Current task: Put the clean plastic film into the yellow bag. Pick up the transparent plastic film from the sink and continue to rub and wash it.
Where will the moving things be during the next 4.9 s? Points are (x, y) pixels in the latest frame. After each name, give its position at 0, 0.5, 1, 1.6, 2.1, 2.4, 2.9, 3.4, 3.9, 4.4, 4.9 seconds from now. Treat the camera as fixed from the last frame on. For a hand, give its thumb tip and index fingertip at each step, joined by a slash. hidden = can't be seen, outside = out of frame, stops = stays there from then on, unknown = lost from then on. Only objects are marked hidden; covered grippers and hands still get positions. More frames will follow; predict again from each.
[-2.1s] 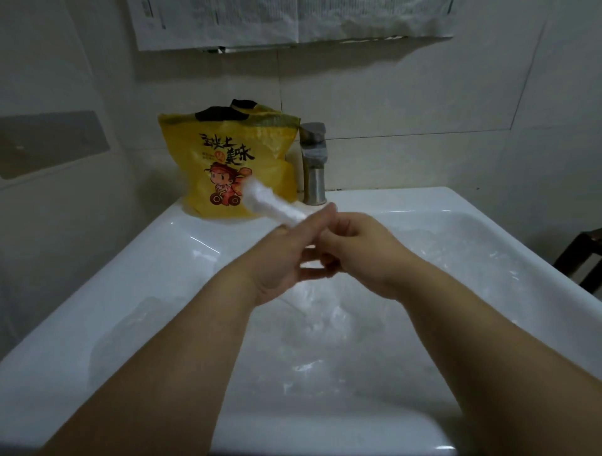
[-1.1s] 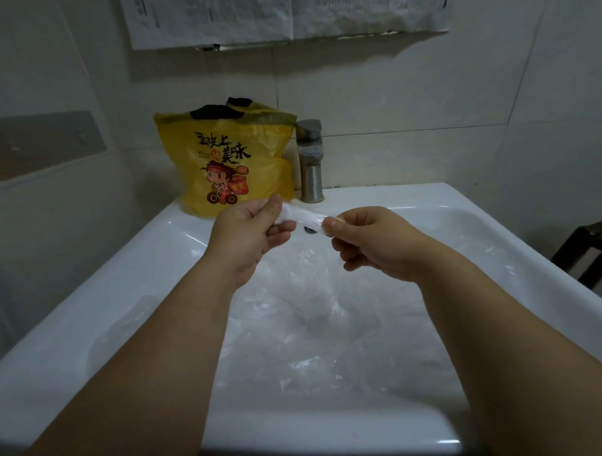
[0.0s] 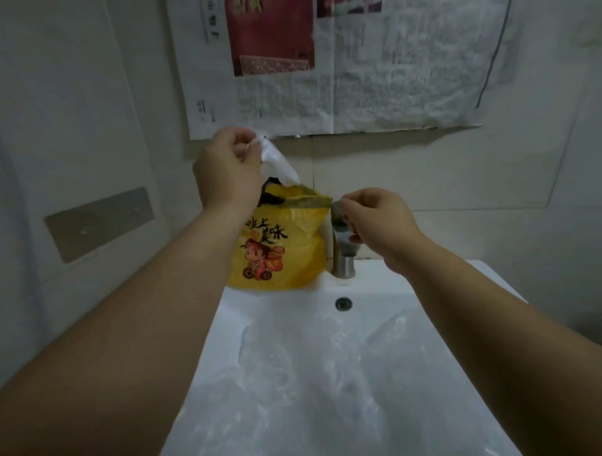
transparent plastic film: (276, 159) (305, 188) hidden hidden hidden hidden hidden hidden hidden hidden hidden
transparent plastic film: hidden hidden hidden (363, 405) (365, 348) (354, 342) (354, 348) (351, 338) (345, 321) (349, 304) (347, 308)
left hand: (258, 136)/(258, 136) (295, 173)/(299, 172) (328, 309)/(329, 299) (333, 383)/(350, 379) (364, 338)/(329, 302) (362, 341)/(359, 328) (353, 355)/(369, 326) (354, 339)/(356, 317) (290, 327)/(293, 310) (313, 310)/(319, 302) (303, 295)/(304, 295)
right hand: (339, 198)/(333, 203) (344, 213)/(339, 218) (352, 310)/(352, 301) (358, 391)/(350, 343) (378, 307)/(376, 312) (378, 288)/(373, 289) (339, 326)/(333, 322) (345, 315)/(343, 313) (395, 318)/(383, 303) (377, 289)/(373, 303) (395, 311)/(403, 310)

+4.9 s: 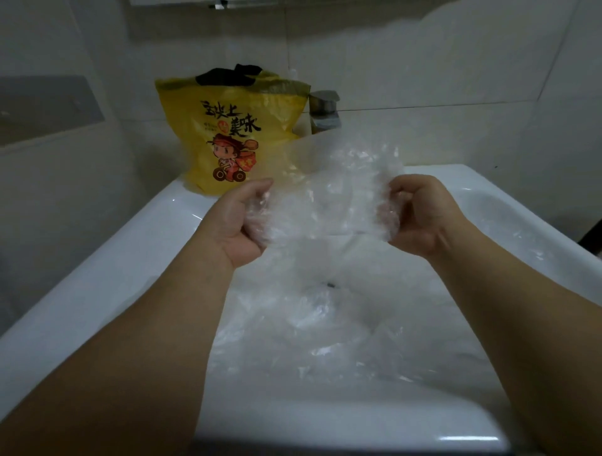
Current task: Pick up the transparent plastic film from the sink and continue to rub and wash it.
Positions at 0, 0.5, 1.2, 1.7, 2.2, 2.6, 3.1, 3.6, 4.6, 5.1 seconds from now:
transparent plastic film: (326, 191) (321, 184) (345, 230) (315, 216) (321, 219) (321, 213) (320, 212) (320, 212) (334, 216) (336, 176)
left hand: (279, 181)/(279, 179) (261, 172)/(279, 178) (344, 211)/(342, 221) (294, 173)/(310, 176) (275, 177)/(279, 196) (277, 201)/(273, 165) (283, 201)/(273, 181) (281, 201)/(269, 199) (322, 251)/(311, 230) (326, 212)/(324, 202)
right hand: (377, 193)/(386, 186) (396, 165)/(372, 161) (361, 153)/(338, 177) (333, 211)/(312, 216) (359, 184)/(352, 203) (369, 180)/(359, 162) (359, 207)/(362, 181) (364, 191)/(362, 193) (349, 179)/(365, 154) (346, 177)/(342, 168)

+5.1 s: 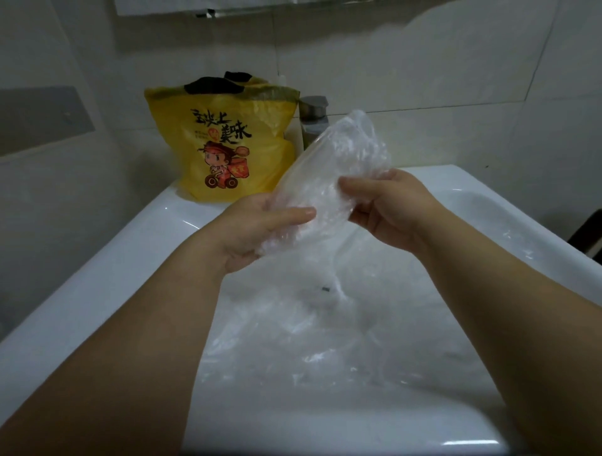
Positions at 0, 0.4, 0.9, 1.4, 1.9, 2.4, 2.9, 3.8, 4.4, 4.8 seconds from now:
transparent plastic film: (325, 181) (341, 155) (342, 195) (312, 225) (279, 215) (308, 197) (323, 199) (317, 200) (324, 207) (320, 210)
left hand: (316, 217)/(315, 207) (329, 225)/(335, 217) (326, 256)/(324, 247) (307, 195)/(320, 196) (288, 208)/(299, 210) (317, 218)/(323, 198) (306, 206)/(329, 193) (294, 206)/(303, 201) (297, 206)/(311, 192) (286, 204)/(307, 203)
right hand: (336, 182)/(332, 173) (290, 201)/(284, 214) (360, 144)/(334, 158) (317, 213)/(312, 204) (296, 234)/(275, 203) (313, 181)/(320, 203) (307, 192)/(324, 178) (329, 205)/(318, 194) (343, 207)/(338, 201) (330, 193)/(323, 199)

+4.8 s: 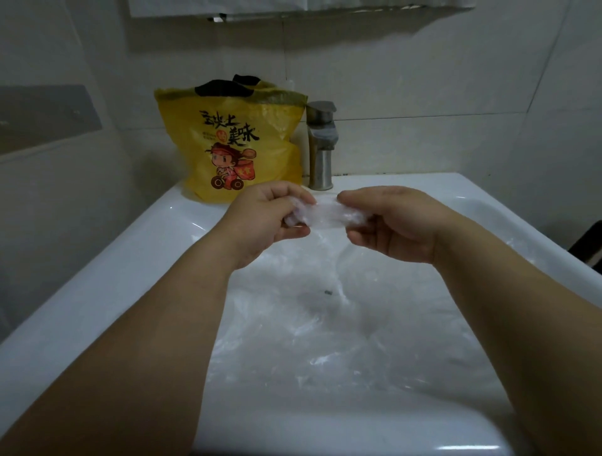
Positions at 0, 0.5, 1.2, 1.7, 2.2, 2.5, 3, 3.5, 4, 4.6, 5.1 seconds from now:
transparent plastic film: (326, 214) (324, 212) (324, 210) (317, 206) (293, 196) (296, 201) (305, 216) (318, 215) (328, 215) (325, 219) (329, 203)
left hand: (292, 207)/(314, 206) (313, 226)/(316, 210) (310, 209)/(310, 190) (302, 199)/(299, 196) (346, 191)/(356, 211) (309, 179)/(327, 185) (302, 188)/(302, 199) (303, 202)/(308, 199) (307, 210)/(316, 212) (307, 223)/(312, 213) (306, 205)/(317, 198)
right hand: (337, 198)/(330, 203) (335, 213)/(326, 195) (337, 212)/(336, 181) (331, 201)/(333, 215) (320, 210)/(311, 229) (307, 214)/(304, 229) (318, 218)/(315, 223) (333, 216)/(326, 192) (349, 206)/(341, 196) (342, 223)/(335, 214) (346, 203)/(337, 194)

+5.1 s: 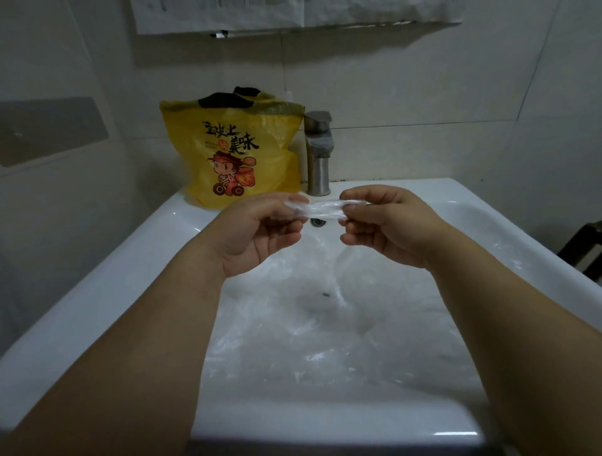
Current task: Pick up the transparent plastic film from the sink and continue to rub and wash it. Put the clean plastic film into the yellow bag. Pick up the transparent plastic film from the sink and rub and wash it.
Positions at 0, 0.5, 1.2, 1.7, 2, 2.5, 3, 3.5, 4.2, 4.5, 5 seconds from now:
transparent plastic film: (325, 209) (310, 216) (280, 210) (303, 211) (309, 215) (250, 77) hidden hidden hidden hidden hidden
transparent plastic film: hidden hidden hidden hidden hidden hidden hidden hidden (347, 247) (333, 231) (340, 232)
left hand: (303, 210)/(313, 204) (302, 216)/(305, 207) (306, 190)/(334, 212) (283, 190)/(288, 198) (286, 207)/(287, 206) (212, 67)/(222, 60) (239, 86)/(244, 100) (246, 73)/(255, 91) (334, 234)/(305, 210) (323, 205)/(326, 206) (309, 220)/(309, 206)
right hand: (340, 208)/(332, 200) (333, 223)/(330, 217) (301, 228)/(295, 240) (326, 220)/(322, 226) (333, 217)/(329, 224) (299, 81)/(307, 79) (277, 69)/(278, 68) (295, 103)/(291, 100) (347, 211)/(340, 219) (356, 179)/(342, 194) (368, 199)/(361, 197)

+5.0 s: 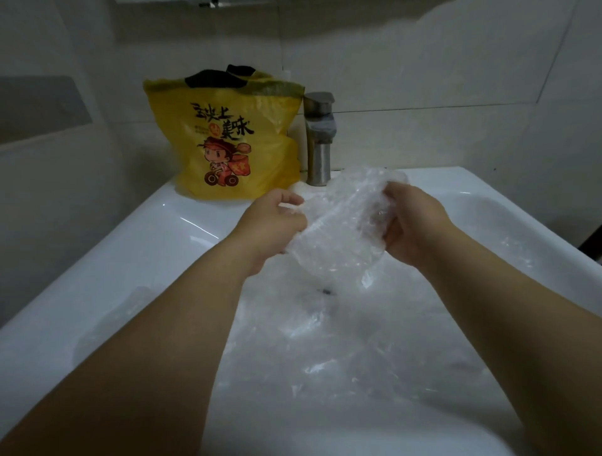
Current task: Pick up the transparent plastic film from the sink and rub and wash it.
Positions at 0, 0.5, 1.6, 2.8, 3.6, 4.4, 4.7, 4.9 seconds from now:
transparent plastic film: (342, 226) (309, 243) (325, 212) (336, 233) (301, 227) (317, 227) stops
left hand: (309, 213)/(309, 198) (309, 189)/(318, 199) (262, 134)/(273, 149) (289, 220)/(285, 224) (297, 167)/(289, 169) (277, 197)/(278, 182) (283, 206)/(277, 201) (275, 193)/(282, 192)
right hand: (374, 190)/(367, 188) (325, 239)/(324, 197) (367, 165)/(348, 189) (386, 152)/(374, 183) (329, 209)/(326, 216) (361, 225)/(357, 194) (366, 219)/(370, 221) (367, 207)/(363, 213)

